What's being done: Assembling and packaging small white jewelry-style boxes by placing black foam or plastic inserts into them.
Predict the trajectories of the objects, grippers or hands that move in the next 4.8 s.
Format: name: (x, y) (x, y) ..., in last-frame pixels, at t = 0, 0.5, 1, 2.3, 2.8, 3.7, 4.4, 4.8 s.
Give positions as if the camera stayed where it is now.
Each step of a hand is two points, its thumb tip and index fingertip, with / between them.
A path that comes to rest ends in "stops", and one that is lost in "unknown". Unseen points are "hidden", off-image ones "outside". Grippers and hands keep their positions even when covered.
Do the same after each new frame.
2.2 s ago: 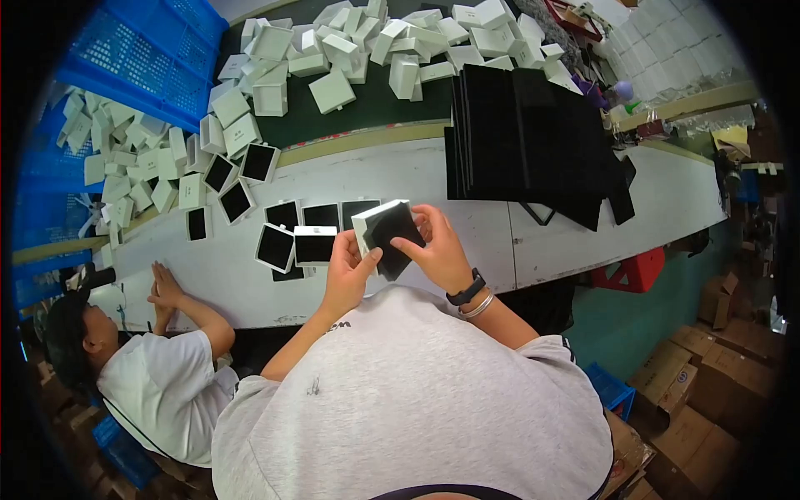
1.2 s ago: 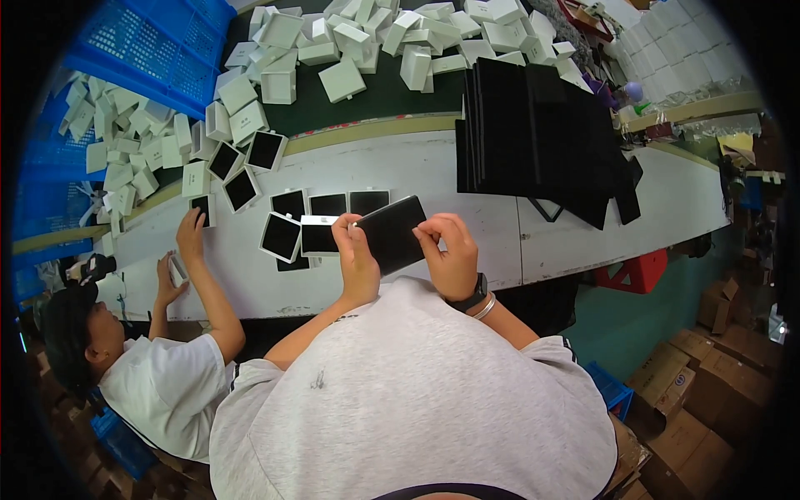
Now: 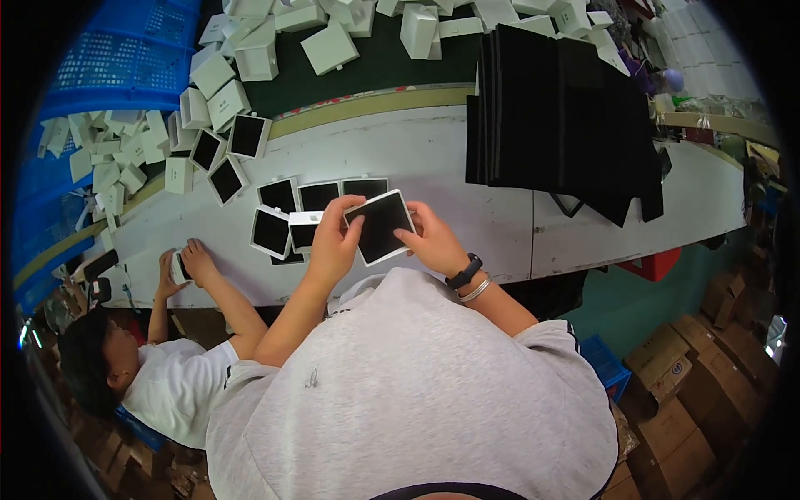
white box tray: (380, 226) (243, 185) stops
black foam insert: (380, 226) (248, 182) stops
white box tray: (330, 47) (330, 47) (323, 75) (363, 195) (384, 207) (401, 203) (354, 223) (314, 177)
black foam insert: hidden hidden hidden (414, 208) (391, 203) (405, 210) (353, 225) (313, 176)
large black foam sheet: (588, 112) (588, 112) (595, 117) (480, 152) (480, 152) (480, 152) (480, 152) (457, 159)
left hand: (360, 221)/(361, 204) (310, 84)/(278, 63) (314, 91)/(335, 73) (370, 218)/(363, 200) (369, 230)/(368, 193) (392, 234)/(381, 204) (330, 218)/(319, 191) (431, 57)/(385, 24)
right hand: (395, 233)/(398, 212) (340, 211)/(351, 187) (567, 67)/(589, 59) (417, 218)/(422, 193) (391, 263)/(373, 234) (422, 215)/(437, 200) (407, 206)/(428, 170) (508, 122)/(517, 114)

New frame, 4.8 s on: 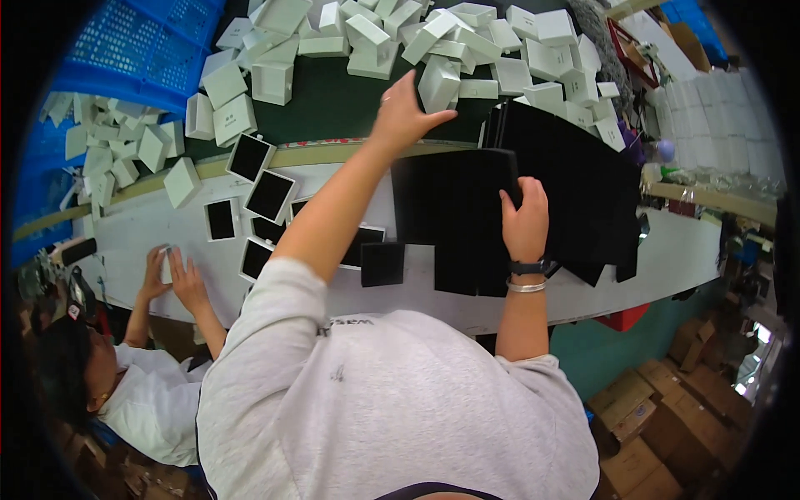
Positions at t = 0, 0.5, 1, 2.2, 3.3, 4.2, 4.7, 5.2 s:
white box tray: (439, 84) (391, 163) (361, 284) (365, 299) (347, 283) (268, 239) stops
black foam insert: (491, 177) (500, 179) (383, 297) (366, 294) (347, 282) (268, 240) stops
white box tray: hidden (416, 104) (416, 104) (416, 104) (416, 104) (417, 105) (386, 222) (339, 293)
black foam insert: hidden hidden (398, 178) (398, 178) (398, 178) (399, 187) (403, 203) (343, 294)
large black foam sheet: (452, 219) (451, 254) (493, 259) stops
left hand: (445, 115)/(406, 71) (391, 175)/(391, 148) (353, 339)/(363, 251) (366, 338)/(351, 288) (316, 298)/(316, 275) (403, 104)/(382, 97) (356, 202)/(337, 163) (307, 302)/(286, 263)
right hand: (507, 191)/(517, 185) (506, 206)/(515, 198) (412, 294)/(418, 284) (374, 330)/(383, 279) (364, 319)/(369, 286) (401, 200)/(410, 189) (450, 221)/(447, 200) (391, 328)/(376, 319)

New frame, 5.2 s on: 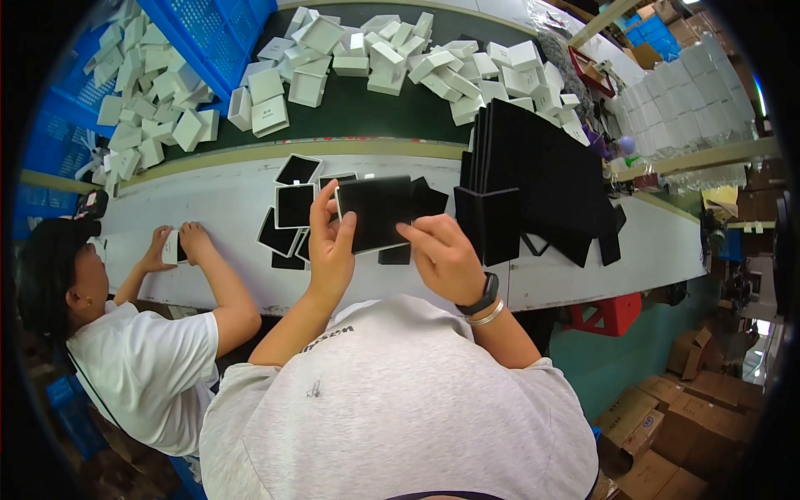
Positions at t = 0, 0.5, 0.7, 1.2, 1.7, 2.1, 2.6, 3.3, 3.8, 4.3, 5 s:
white box tray: (372, 214) (383, 255) (380, 257) (381, 261) (358, 255) (328, 147) (322, 152) stops
black foam insert: (376, 212) (383, 269) (381, 271) (382, 267) (358, 259) (328, 148) (322, 152) stops
white box tray: hidden hidden hidden hidden hidden (390, 57) (385, 64) (383, 232) (388, 238) (354, 226) (269, 162)
black foam insert: hidden (431, 207) (431, 207) (431, 207) (431, 207) (426, 205) (421, 209) (395, 235) (388, 244) (354, 225) hidden
black foam insert: hidden (416, 193) (416, 193) (416, 193) (416, 193) (416, 193) (416, 193) (416, 193) (416, 193) (416, 193) (410, 214)
left hand: (346, 215)/(332, 182) (357, 245)/(353, 232) (365, 249)/(356, 237) (364, 248)/(357, 239) (345, 234)/(337, 226) (361, 144)/(358, 118) (404, 98)/(367, 76) (347, 209)/(400, 219) (385, 258)/(360, 220) (344, 245)/(320, 200) (391, 92)/(380, 93)
right hand: (418, 242)/(407, 225) (407, 257)/(405, 231) (406, 257)/(403, 233) (399, 258)/(404, 233) (386, 270)/(389, 245) (424, 218)/(435, 187) (445, 218)/(439, 196) (407, 215)/(413, 196) (394, 237)/(396, 215) (390, 250)/(389, 229) (416, 221)/(421, 209)

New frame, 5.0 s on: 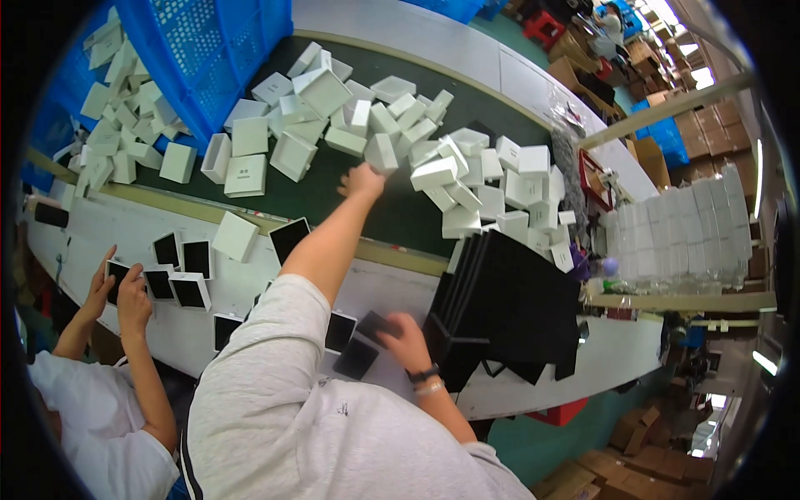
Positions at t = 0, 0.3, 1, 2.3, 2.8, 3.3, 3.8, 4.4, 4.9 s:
white box tray: (381, 154) (385, 225) (311, 375) (327, 429) (339, 402) (309, 334) (234, 287) stops
black foam insert: (378, 329) (440, 301) (334, 367) (323, 421) (339, 396) (309, 334) (234, 287) stops
white box tray: hidden hidden hidden hidden hidden hidden (441, 175) (383, 291) (340, 379)
black foam insert: hidden hidden hidden hidden hidden hidden (446, 367) (452, 340) (343, 376)
large black foam sheet: (455, 354) (455, 354) (455, 354) (455, 354) (455, 354) (455, 354) (433, 357) hidden hidden
left hand: (389, 177)/(378, 173) (366, 250)/(369, 241) (303, 362)/(316, 341) (312, 472)/(355, 410) (308, 429)/(359, 388) (288, 328)/(287, 312) (406, 206)/(399, 165) (362, 302)/(355, 275) (322, 368)/(331, 353)
right hand: (382, 335)/(390, 322) (438, 317)/(450, 298) (354, 396)/(339, 384) (335, 476)/(342, 450) (371, 453)/(368, 452) (344, 400)/(336, 383) (444, 351)/(461, 342) (465, 345)/(471, 323) (355, 392)/(377, 344)

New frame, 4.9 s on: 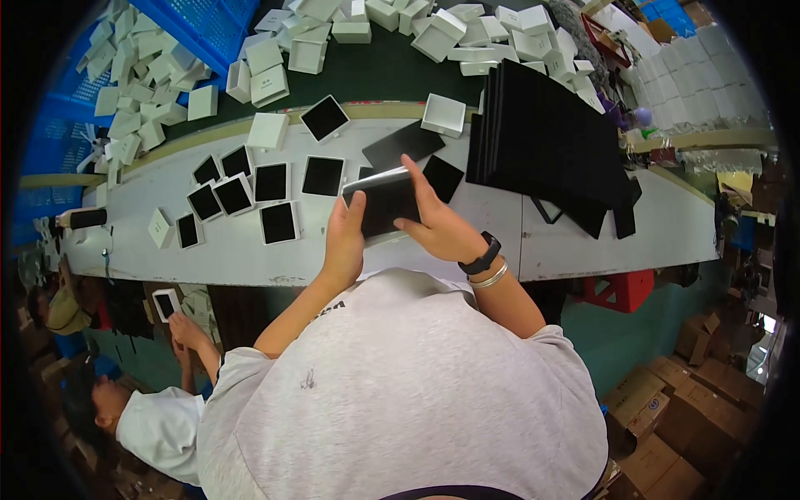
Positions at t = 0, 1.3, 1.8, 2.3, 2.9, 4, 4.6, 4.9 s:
white box tray: (380, 200) (296, 182) (301, 170) stops
black foam insert: (385, 206) (291, 187) (300, 170) stops
white box tray: (444, 115) (444, 115) (446, 167) (435, 193) (435, 198) (411, 195) (393, 213) (267, 155)
black foam insert: (385, 151) (385, 151) (375, 154) (394, 248) (448, 203) (415, 198) (398, 224) hidden
black foam insert: (422, 139) (422, 139) (400, 125) (397, 149) (391, 88) stops
left hand: (360, 196)/(370, 190) (294, 177)/(275, 154) (382, 178)/(358, 139) (383, 239)/(395, 242) (424, 213)/(417, 169) (400, 201)/(388, 152) (379, 201)/(375, 194) (270, 147)/(247, 122)
right hand: (400, 215)/(411, 158) (426, 160)/(440, 138) (438, 197)/(436, 184) (450, 218)/(452, 203) (449, 197)/(452, 192) (427, 211)/(427, 180) (418, 202)/(426, 195) (432, 151)/(447, 136)

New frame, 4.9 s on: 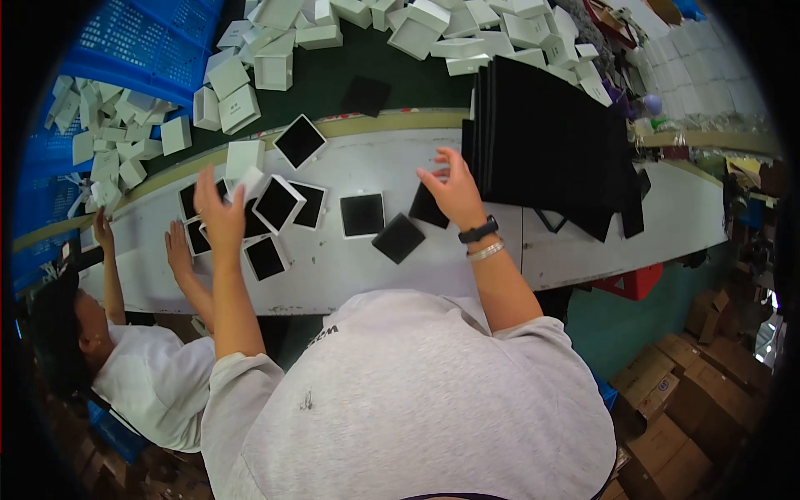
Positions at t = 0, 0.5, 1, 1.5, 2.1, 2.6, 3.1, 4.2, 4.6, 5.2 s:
white box tray: (246, 185) (226, 147) stops
white box tray: (414, 34) (417, 38) (375, 183) (395, 255) (372, 268) (371, 252) (321, 224) (265, 186) stops
black foam insert: (365, 96) (369, 96) (358, 186) (392, 258) (373, 274) (369, 255) (319, 227) (264, 186) stops
white box tray: hidden hidden hidden hidden hidden hidden (463, 50) (388, 210) (374, 277) (408, 276)
black foam insert: (429, 206) (429, 206) (429, 206) (429, 206) (429, 206) (429, 206) (429, 206) (402, 200) (386, 252) (396, 263)
left hand: (244, 184)/(215, 163) (378, 113)/(369, 89) (343, 183)/(335, 165) (364, 255)/(350, 207) (362, 253)/(360, 226) (359, 243)/(345, 206) (313, 241)/(295, 187) (363, 175)/(378, 180) (355, 236)/(361, 220) (393, 247)/(378, 220)
right hand: (418, 171)/(435, 150) (420, 61)/(418, 56) (407, 217)/(398, 209) (407, 247)/(416, 201) (387, 268)/(398, 228) (388, 257)/(391, 223) (364, 259)/(372, 222) (415, 205)/(413, 184) (400, 261)/(402, 230) (404, 247)/(418, 207)

